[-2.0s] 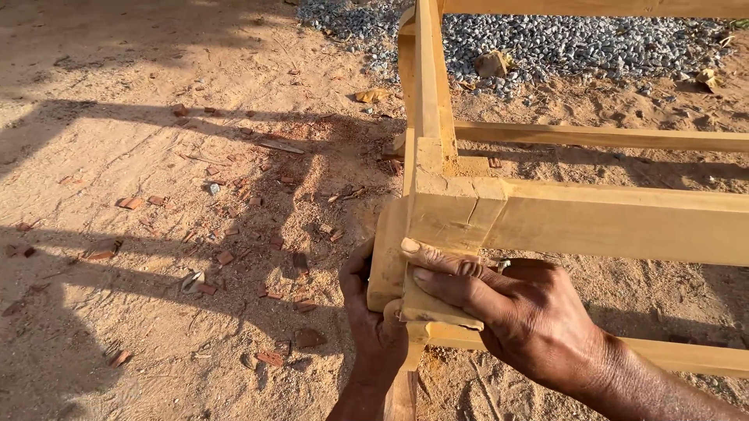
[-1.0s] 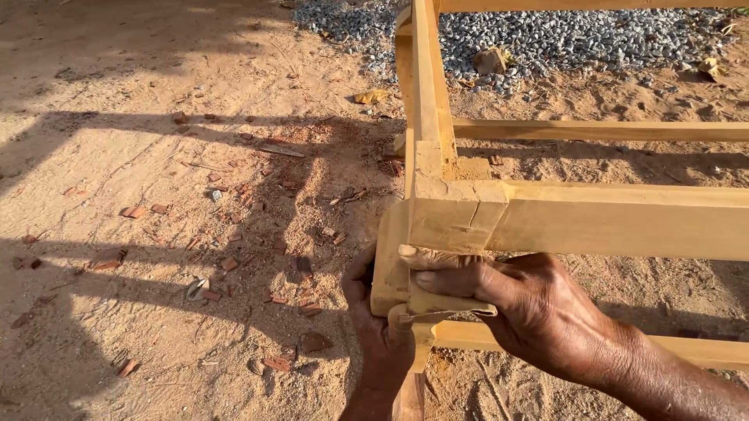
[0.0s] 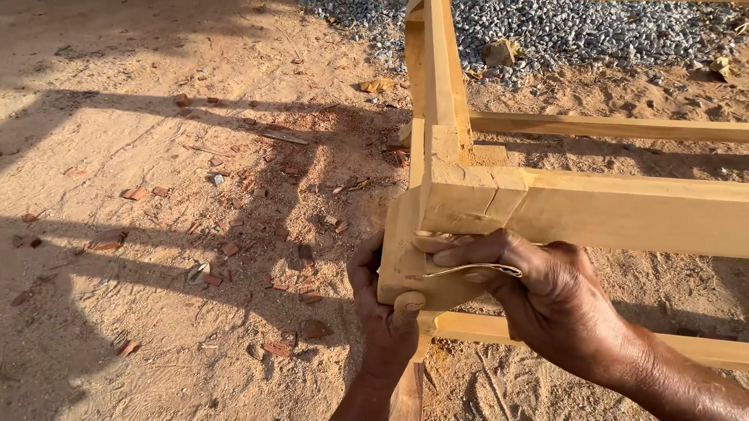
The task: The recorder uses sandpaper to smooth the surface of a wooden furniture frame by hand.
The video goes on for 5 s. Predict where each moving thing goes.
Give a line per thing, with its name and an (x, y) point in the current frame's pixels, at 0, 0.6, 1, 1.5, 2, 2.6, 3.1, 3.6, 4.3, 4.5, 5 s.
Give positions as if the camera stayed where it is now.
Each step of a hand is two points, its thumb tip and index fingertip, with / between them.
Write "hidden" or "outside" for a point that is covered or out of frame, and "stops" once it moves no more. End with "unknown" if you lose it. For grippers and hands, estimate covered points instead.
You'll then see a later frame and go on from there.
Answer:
folded piece of sandpaper: (462, 267) (501, 291) (459, 322) (511, 356) (540, 375) (551, 366) (574, 376) (566, 371) outside outside (642, 375)
left hand: (412, 300)/(380, 236) (411, 303)/(378, 238) (408, 300)/(379, 235) (515, 296)/(557, 257) (447, 315)/(471, 268) (591, 333)/(529, 279) (488, 362)/(483, 303) (568, 324)/(501, 279) outside outside (379, 394)/(381, 363)
right hand: (488, 274)/(468, 246) (508, 299)/(476, 275) (496, 320)/(454, 300) unknown

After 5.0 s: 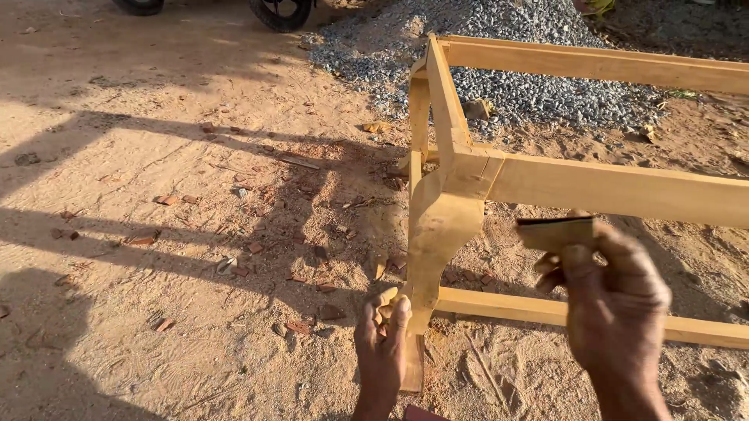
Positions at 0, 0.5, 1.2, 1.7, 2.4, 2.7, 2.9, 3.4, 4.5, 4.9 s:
folded piece of sandpaper: (555, 233) (610, 169) (577, 180) (569, 164) (662, 161) (629, 192) (543, 258) (445, 343) (462, 334) (464, 348)
left hand: (406, 302)/(403, 293) (407, 308)/(397, 302) (411, 307)/(398, 298) (415, 305)/(402, 300) (415, 306)/(403, 300) (416, 305)/(407, 298) (413, 304)/(405, 296) (442, 324)/(434, 296) (448, 336)/(444, 316) (452, 341)/(448, 322)
right hand: (577, 254)/(579, 235) (640, 182)/(663, 173) (626, 171)/(627, 164) (626, 184)/(636, 172) (615, 189)/(631, 180) (585, 200)/(605, 192) (525, 254)/(534, 250) (454, 325)/(451, 309) (496, 352)/(492, 342) (510, 361)/(507, 340)

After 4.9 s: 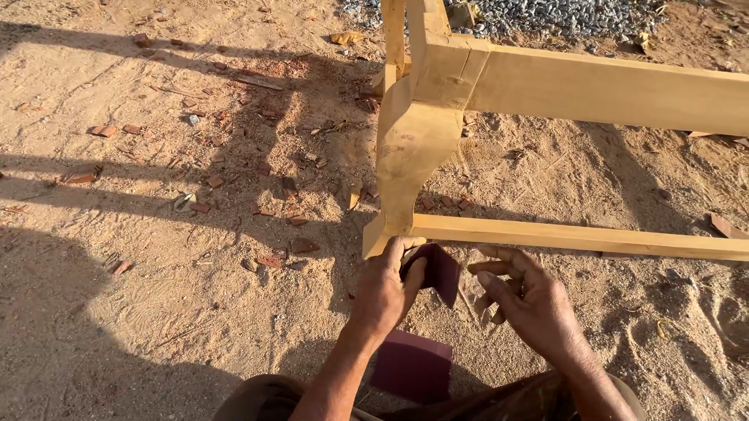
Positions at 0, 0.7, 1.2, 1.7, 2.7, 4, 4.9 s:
folded piece of sandpaper: (437, 271) (450, 258) (458, 248) (456, 266) hidden (439, 295) (431, 255)
left hand: (424, 266)/(421, 247) (381, 233)/(366, 216) (391, 240)/(376, 224) (390, 249)/(379, 232) (381, 238)/(380, 235) (435, 288)/(429, 283) (389, 242)/(394, 234)
right hand: (484, 282)/(481, 262) (620, 223)/(611, 227) (472, 254)/(472, 258) (465, 261)/(475, 266) (656, 179)/(633, 191) (440, 296)/(440, 299) (442, 276)/(444, 264)

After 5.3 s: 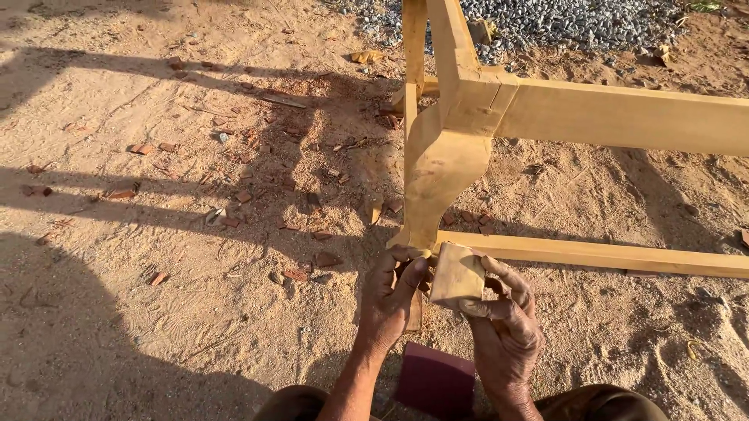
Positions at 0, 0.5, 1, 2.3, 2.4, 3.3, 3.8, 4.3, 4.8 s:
folded piece of sandpaper: (458, 276) (519, 214) (521, 204) (509, 162) (509, 161) (515, 163) (508, 159) (505, 162) (494, 174)
left hand: (420, 263)/(426, 257) (423, 263)/(421, 263) (422, 263)/(425, 258) (482, 189)/(494, 153) (482, 189)/(490, 153) (515, 205)/(495, 149) (516, 212)/(488, 153) (517, 215)/(485, 163) (459, 200)/(402, 152)
right hand: (457, 309)/(468, 310) (538, 231)/(539, 227) (524, 222)/(529, 195) (507, 151)/(499, 149) (505, 149)/(496, 149) (504, 154)/(495, 157) (499, 152)/(494, 153) stops

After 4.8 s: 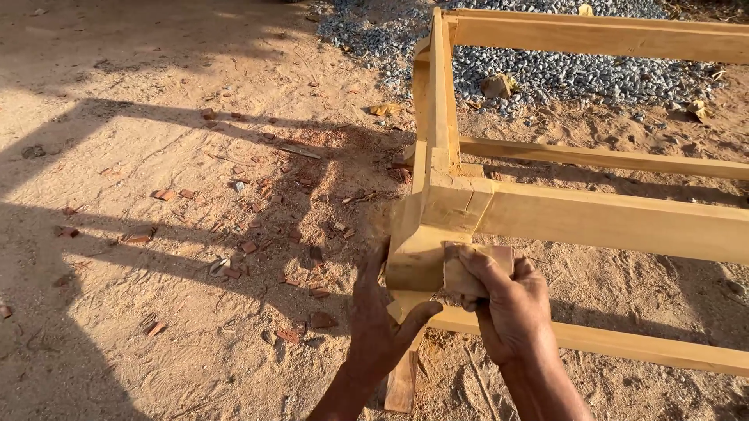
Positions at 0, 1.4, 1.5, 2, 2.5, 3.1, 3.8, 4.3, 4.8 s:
folded piece of sandpaper: (474, 269) (471, 258) (470, 269) (463, 257) (467, 254) (467, 258) (470, 272) (471, 273) (470, 264)
left hand: (431, 299)/(374, 245) (423, 294)/(387, 251) (421, 292)/(387, 248) (419, 290)/(389, 250) (421, 292)/(388, 248) (423, 292)/(389, 249) (418, 291)/(384, 249) stops

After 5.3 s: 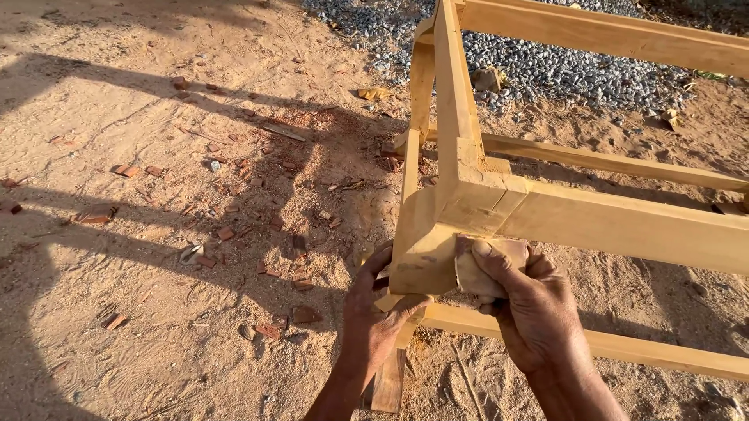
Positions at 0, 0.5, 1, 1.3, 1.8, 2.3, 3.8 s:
folded piece of sandpaper: (487, 265) (486, 261) (483, 261) (483, 257) (492, 264) (506, 273) (499, 266)
right hand: (497, 247)/(493, 245) (497, 245)/(493, 246) (489, 243)/(486, 246) (492, 242)/(491, 245) (495, 244)/(490, 250) (501, 244)/(496, 252) (508, 245)/(509, 256)

